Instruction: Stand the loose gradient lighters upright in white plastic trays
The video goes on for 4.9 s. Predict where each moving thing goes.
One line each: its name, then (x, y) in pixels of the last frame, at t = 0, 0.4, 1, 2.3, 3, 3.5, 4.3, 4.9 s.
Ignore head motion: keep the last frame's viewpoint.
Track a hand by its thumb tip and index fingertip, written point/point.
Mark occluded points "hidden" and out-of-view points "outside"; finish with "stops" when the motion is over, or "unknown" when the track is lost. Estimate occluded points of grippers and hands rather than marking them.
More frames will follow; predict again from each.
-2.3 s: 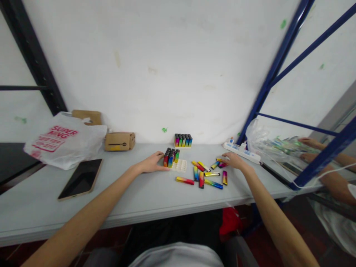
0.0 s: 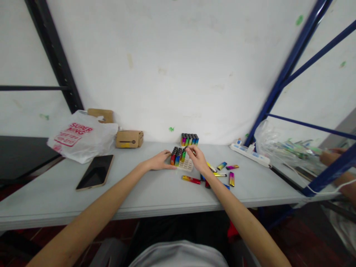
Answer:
blue-yellow gradient lighter: (225, 185) (225, 185) (225, 185) (223, 182) (199, 139) (193, 146) (184, 155) (182, 157)

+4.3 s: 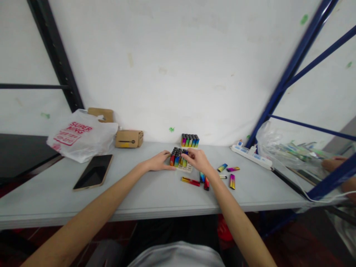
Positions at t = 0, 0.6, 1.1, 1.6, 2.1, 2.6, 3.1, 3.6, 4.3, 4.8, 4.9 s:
gold-yellow gradient lighter: (211, 168) (211, 168) (211, 168) (211, 160) (196, 148) (194, 155) (187, 160) (182, 164) stops
red-yellow gradient lighter: (191, 181) (191, 181) (191, 181) (191, 181) (191, 181) (191, 181) (191, 181) (191, 181) (191, 181) (191, 176) (193, 169)
right hand: (182, 156)/(185, 159) (180, 161)/(188, 164) (214, 164)/(215, 166) (212, 158)/(215, 159) (196, 142)/(196, 143) (190, 153)/(194, 160) (186, 153)/(189, 159) (183, 161)/(187, 166) (189, 163)/(193, 169) (196, 178)/(196, 175) (197, 170)/(197, 167)

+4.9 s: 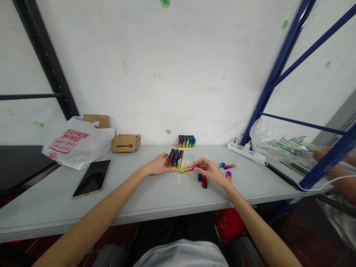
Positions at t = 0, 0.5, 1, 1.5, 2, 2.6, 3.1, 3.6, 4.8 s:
red-yellow gradient lighter: (191, 168) (190, 156) (193, 156) (190, 155) (186, 158) stops
blue-yellow gradient lighter: (221, 165) (221, 165) (221, 165) (221, 165) (221, 165) (221, 165) (218, 162) (216, 160) (195, 155)
right hand: (195, 168)/(195, 166) (188, 145)/(188, 148) (188, 153)/(192, 160) (188, 150)/(189, 156) (185, 156)/(188, 159) (184, 160)/(185, 159) (211, 153)/(210, 153) (214, 163)/(212, 162) (195, 147)/(193, 157)

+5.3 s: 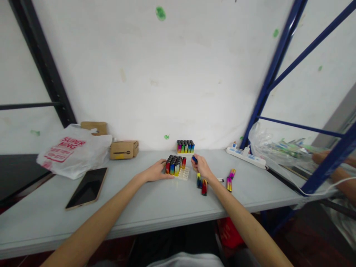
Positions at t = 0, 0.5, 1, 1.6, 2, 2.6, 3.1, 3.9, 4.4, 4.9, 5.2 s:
blue-yellow gradient lighter: (195, 160) (189, 159) (190, 159) (183, 163) (183, 163) (183, 163) (183, 163) (183, 163) (183, 163) hidden hidden
gold-yellow gradient lighter: (219, 180) (219, 180) (219, 180) (219, 180) (219, 180) (212, 166) (202, 150) (197, 159) (192, 163) (184, 167) (183, 167)
right hand: (194, 153)/(194, 163) (186, 161)/(186, 160) (188, 158)/(188, 158) (183, 164)/(186, 166) (196, 161)/(199, 168) (215, 167)/(215, 164) (202, 145)/(200, 145) (196, 151)/(197, 162) (190, 156)/(191, 159) (185, 163)/(188, 163) (181, 166)/(185, 167)

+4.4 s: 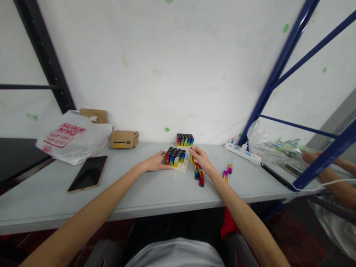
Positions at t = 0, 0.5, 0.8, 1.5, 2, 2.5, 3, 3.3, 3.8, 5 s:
gold-yellow gradient lighter: (192, 156) (184, 160) (182, 160) (182, 158) (182, 158) (182, 158) (182, 158) (182, 158) (182, 158) hidden
magenta-yellow gradient lighter: (230, 168) (230, 168) (230, 168) (221, 162) (216, 158) (194, 148) (193, 151) (195, 152) (196, 153) (182, 161)
right hand: (190, 150)/(190, 153) (184, 156)/(187, 156) (180, 159)/(184, 160) (224, 159)/(228, 157) (209, 150)/(209, 151) (189, 149)/(192, 147) (190, 148)/(192, 154) (193, 145)/(192, 152) (191, 149)/(195, 157) (183, 158)/(187, 164)

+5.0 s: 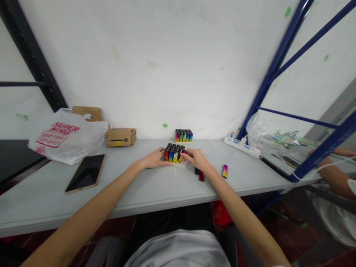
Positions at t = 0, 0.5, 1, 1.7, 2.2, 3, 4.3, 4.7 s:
magenta-yellow gradient lighter: (225, 171) (225, 171) (225, 171) (201, 138) (192, 152) (191, 148) (180, 158) (180, 157)
right hand: (182, 154)/(186, 160) (178, 158)/(184, 160) (217, 157)/(221, 156) (198, 138)/(197, 140) (189, 144)/(193, 156) (188, 146)/(188, 151) (178, 158)/(182, 160) (191, 148)/(193, 155)

